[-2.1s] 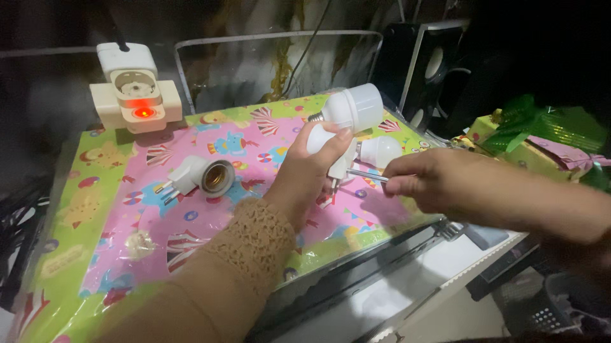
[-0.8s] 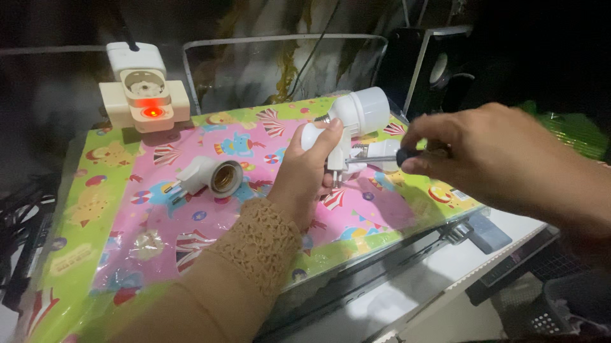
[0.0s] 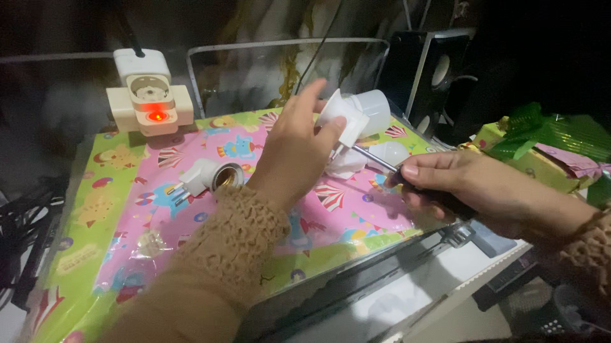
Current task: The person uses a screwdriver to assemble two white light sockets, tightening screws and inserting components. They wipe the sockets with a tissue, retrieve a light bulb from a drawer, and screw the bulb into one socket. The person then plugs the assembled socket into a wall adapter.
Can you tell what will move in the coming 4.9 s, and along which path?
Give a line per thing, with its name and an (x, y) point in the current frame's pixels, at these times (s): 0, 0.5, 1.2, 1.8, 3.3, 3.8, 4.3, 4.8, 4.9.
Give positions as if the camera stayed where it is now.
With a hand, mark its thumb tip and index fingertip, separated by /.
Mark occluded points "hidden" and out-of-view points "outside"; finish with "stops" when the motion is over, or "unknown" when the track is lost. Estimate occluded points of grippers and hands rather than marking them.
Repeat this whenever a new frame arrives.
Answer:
white plug-in light socket with green label: (344, 119) (343, 93) (333, 101) (334, 107) (349, 115) (343, 115) (343, 111) (392, 114) (403, 111)
black-handled screwdriver: (401, 175) (392, 171) (394, 158) (398, 170) (412, 100) (408, 92) (383, 97) (438, 90) (449, 90)
left hand: (341, 118)/(324, 82) (348, 128)/(327, 98) (336, 127)/(322, 115) (337, 130)/(322, 118) (330, 111)/(334, 85) (308, 92)/(332, 83) (333, 115)/(329, 89) (395, 111)/(387, 78) (407, 104)/(394, 74)
right hand: (409, 167)/(401, 191) (395, 156)/(383, 180) (393, 156)/(398, 173) (404, 154)/(404, 173) (385, 120)/(380, 106) (374, 113)/(367, 93) (362, 112)/(365, 87) (414, 108)/(400, 75) (436, 101)/(411, 79)

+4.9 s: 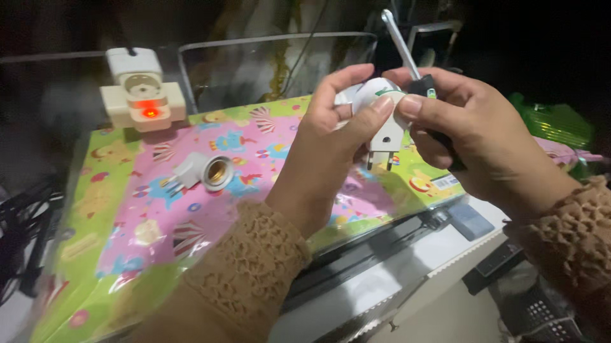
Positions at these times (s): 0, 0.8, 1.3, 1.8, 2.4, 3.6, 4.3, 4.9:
white plug-in light socket with green label: (382, 112) (436, 93) (417, 98) (415, 115) (407, 109) (375, 92) (420, 123) (386, 160)
black-handled screwdriver: (424, 91) (519, 120) (503, 145) (485, 153) (462, 166) (447, 138) (453, 106) (434, 115)
left hand: (382, 106)/(374, 77) (435, 79)/(428, 87) (434, 89)/(418, 82) (433, 110)/(423, 101) (429, 118)/(419, 95) (389, 92)/(367, 68) (425, 154)/(420, 108) (362, 110)/(367, 101)
right hand: (411, 102)/(391, 81) (520, 107)/(498, 123) (505, 140)/(489, 148) (490, 158)/(483, 158) (460, 159)/(450, 175) (440, 152)/(440, 162) (451, 110)/(445, 123) (433, 116)/(422, 130)

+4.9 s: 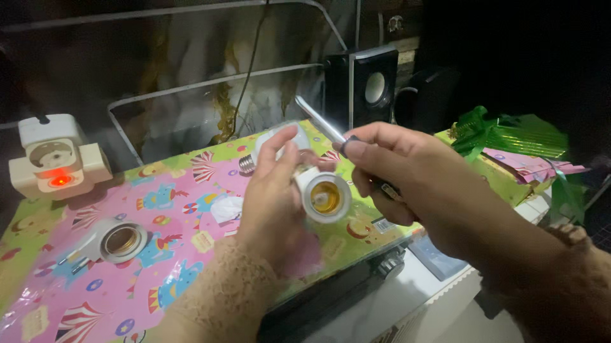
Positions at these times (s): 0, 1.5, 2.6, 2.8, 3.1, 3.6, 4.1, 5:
white plug-in light socket with green label: (323, 195) (239, 186) (254, 189) (251, 188) (253, 190) (253, 187) (242, 188) (245, 189)
black-handled screwdriver: (353, 149) (296, 195) (286, 184) (281, 187) (281, 190) (285, 189) (288, 181) (271, 187)
left hand: (285, 147)/(297, 133) (211, 155)/(244, 168) (214, 157)/(247, 166) (212, 154)/(247, 163) (214, 157)/(247, 167) (217, 157)/(249, 167) (217, 155)/(250, 170) (217, 159)/(245, 167)
right hand: (348, 151)/(346, 164) (307, 215)/(311, 192) (295, 182)/(319, 193) (289, 183)/(310, 183) (282, 187)/(309, 204) (307, 200)/(319, 203) (291, 192)/(290, 169) (278, 196)/(285, 186)

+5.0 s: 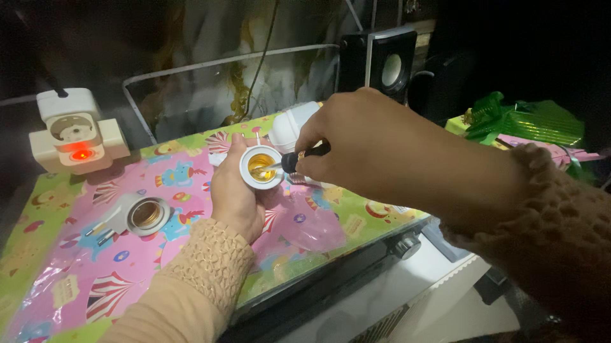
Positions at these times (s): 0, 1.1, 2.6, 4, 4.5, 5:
white plug-in light socket with green label: (261, 167) (266, 169) (194, 136) (243, 186) (207, 272) (207, 272)
black-handled screwdriver: (293, 161) (293, 176) (292, 211) (237, 295) stops
left hand: (234, 135)/(262, 145) (235, 136)/(263, 145) (184, 122)/(188, 127) (231, 172)/(230, 172) (207, 188)/(208, 166) outside/(278, 307)
right hand: (302, 170)/(307, 161) (296, 183)/(318, 194) (302, 222)/(292, 202) (274, 155)/(263, 145) (362, 324)/(351, 329) outside

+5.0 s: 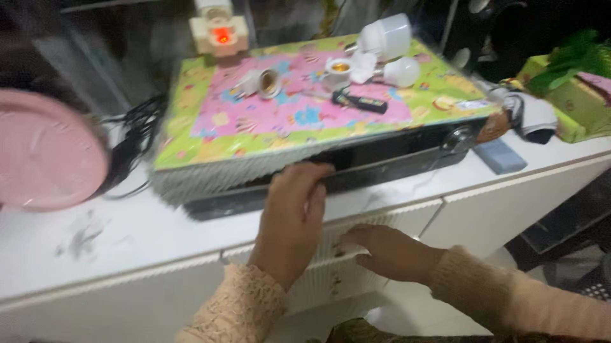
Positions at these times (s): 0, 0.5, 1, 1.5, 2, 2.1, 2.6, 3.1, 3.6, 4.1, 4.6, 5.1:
white ribbed drawer: (334, 240) (362, 246) (347, 304) (333, 333) (343, 333) (343, 333) (338, 309) (322, 273) (337, 269) hidden hidden hidden
small white bulb with orange tip: hidden hidden hidden hidden hidden hidden (371, 214) (360, 189) (358, 129) (331, 75) (315, 31) (298, 31)
crumpled white tissue: (363, 66) (363, 66) (363, 66) (363, 66) (363, 66) (363, 66) (363, 66) (363, 66) (363, 66) (353, 72) (338, 18) (321, 12)
left hand: (324, 191)/(328, 167) (339, 279)/(317, 228) (332, 328)/(322, 290) (316, 326)/(319, 320) (319, 330)/(326, 298) (321, 331)/(329, 310) (322, 306)/(317, 284) (300, 287)/(296, 283) (328, 168)/(324, 160) (332, 72)/(333, 71) (329, 35)/(322, 21) outside/(294, 9)
right hand: (365, 261)/(347, 239) (385, 270)/(360, 248) (380, 339)/(347, 312) (391, 260)/(386, 250) (401, 273)/(378, 265) (405, 271)/(378, 264) (377, 228)/(367, 211) (369, 180)/(362, 180) (369, 128)/(351, 112) (362, 87)/(348, 76) (335, 32)/(337, 28) (324, 23)/(315, 32)

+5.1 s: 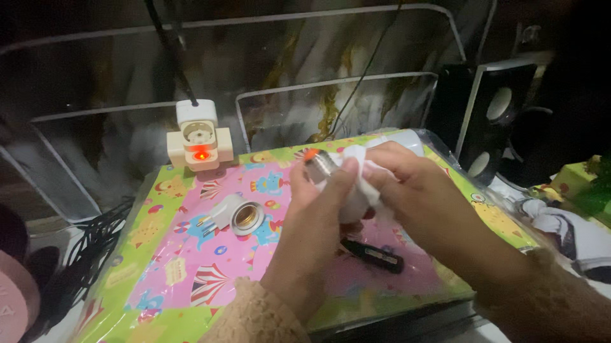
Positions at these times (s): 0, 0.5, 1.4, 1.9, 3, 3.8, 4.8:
small white bulb with orange tip: (339, 186) (358, 193) (350, 148) (378, 146) (378, 129) (330, 131) (358, 152)
crumpled white tissue: (368, 171) (352, 144) (374, 173) (401, 157) (402, 145) (390, 134) (378, 119)
left hand: (347, 161)/(335, 154) (378, 187)/(365, 166) (362, 137)/(368, 133) (357, 155)/(348, 138) (374, 148)/(379, 150) (342, 137)/(314, 115) (380, 171)/(337, 126)
right hand: (371, 172)/(358, 174) (373, 138)/(347, 148) (399, 147)/(362, 153) (434, 126)/(385, 131) (405, 134)/(374, 167) (389, 165)/(393, 132) (383, 109)/(362, 143)

